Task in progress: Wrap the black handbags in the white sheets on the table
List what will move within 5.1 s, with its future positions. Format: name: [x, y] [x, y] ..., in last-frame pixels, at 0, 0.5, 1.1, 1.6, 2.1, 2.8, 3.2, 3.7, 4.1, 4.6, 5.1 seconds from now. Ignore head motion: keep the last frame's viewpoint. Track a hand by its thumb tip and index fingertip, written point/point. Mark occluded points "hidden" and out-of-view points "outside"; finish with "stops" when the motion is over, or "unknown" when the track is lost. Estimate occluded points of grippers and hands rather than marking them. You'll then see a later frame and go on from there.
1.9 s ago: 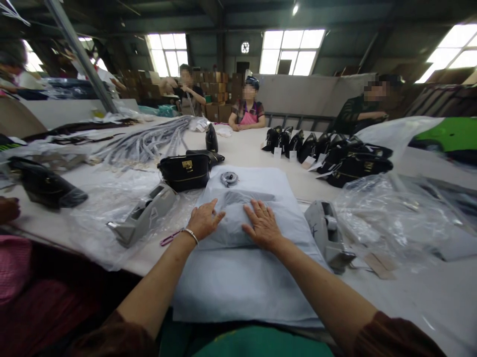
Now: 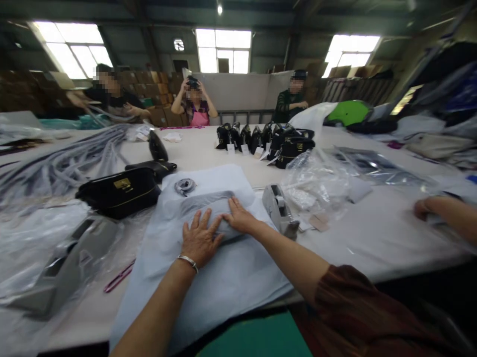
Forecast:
left hand: [220, 234]/[220, 216] [219, 231]/[219, 216] [220, 231]/[219, 216] [221, 234]/[219, 217] [222, 236]/[221, 218] [223, 238]/[223, 219] [222, 238]/[222, 220] [222, 238]/[221, 221] [221, 238]/[221, 219] [198, 232]/[193, 216] [198, 231]/[193, 214]
right hand: [222, 215]/[229, 200] [287, 197]/[282, 196] [297, 219]/[296, 221] [293, 240]/[296, 244] [223, 219]/[215, 204] [224, 216]/[215, 203] [226, 212]/[215, 201] [215, 198]/[220, 184] [213, 199]/[219, 183] [215, 199]/[218, 188] unknown

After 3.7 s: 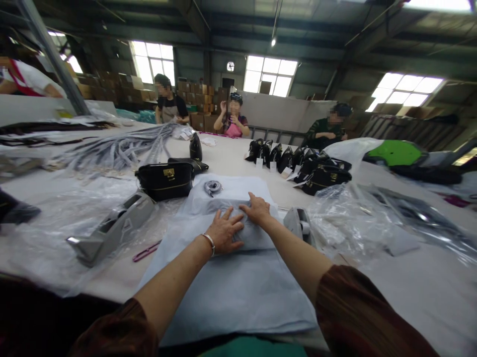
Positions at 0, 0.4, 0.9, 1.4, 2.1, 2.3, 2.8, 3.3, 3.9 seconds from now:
left hand: [242, 245]/[244, 228] [242, 244]/[245, 227] [221, 232]/[219, 216] [222, 231]/[219, 214] [222, 231]/[220, 213] [222, 232]/[220, 214] [223, 234]/[219, 217] [221, 234]/[216, 213] [222, 234]/[221, 218]

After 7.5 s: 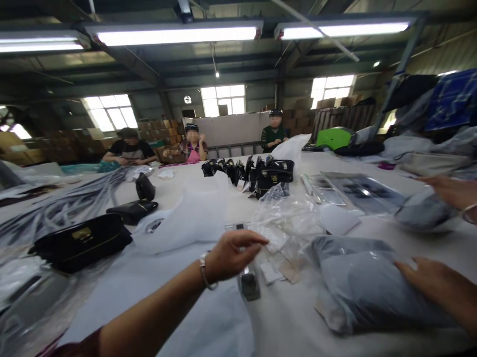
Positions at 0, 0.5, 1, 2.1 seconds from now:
white wrapping sheet: [183, 243] [183, 243] [167, 287] [171, 290]
left hand: [259, 247]/[266, 242] [181, 210]/[179, 203] [141, 322]/[146, 321] [190, 301]/[201, 261]

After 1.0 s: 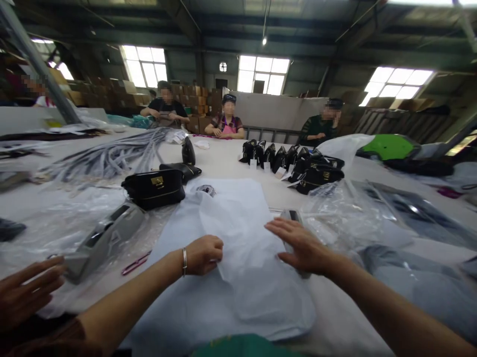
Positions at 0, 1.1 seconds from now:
left hand: [216, 263]/[220, 264] [246, 259]/[253, 230]
right hand: [283, 254]/[267, 225] [283, 327]/[277, 325]

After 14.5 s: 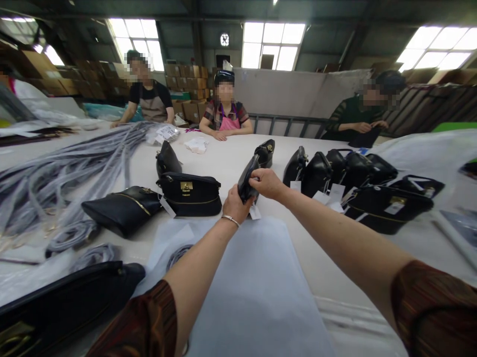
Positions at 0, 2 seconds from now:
black handbag with white tag: [248, 180] [274, 198]
right hand: [252, 180]/[253, 187] [291, 194]/[294, 183]

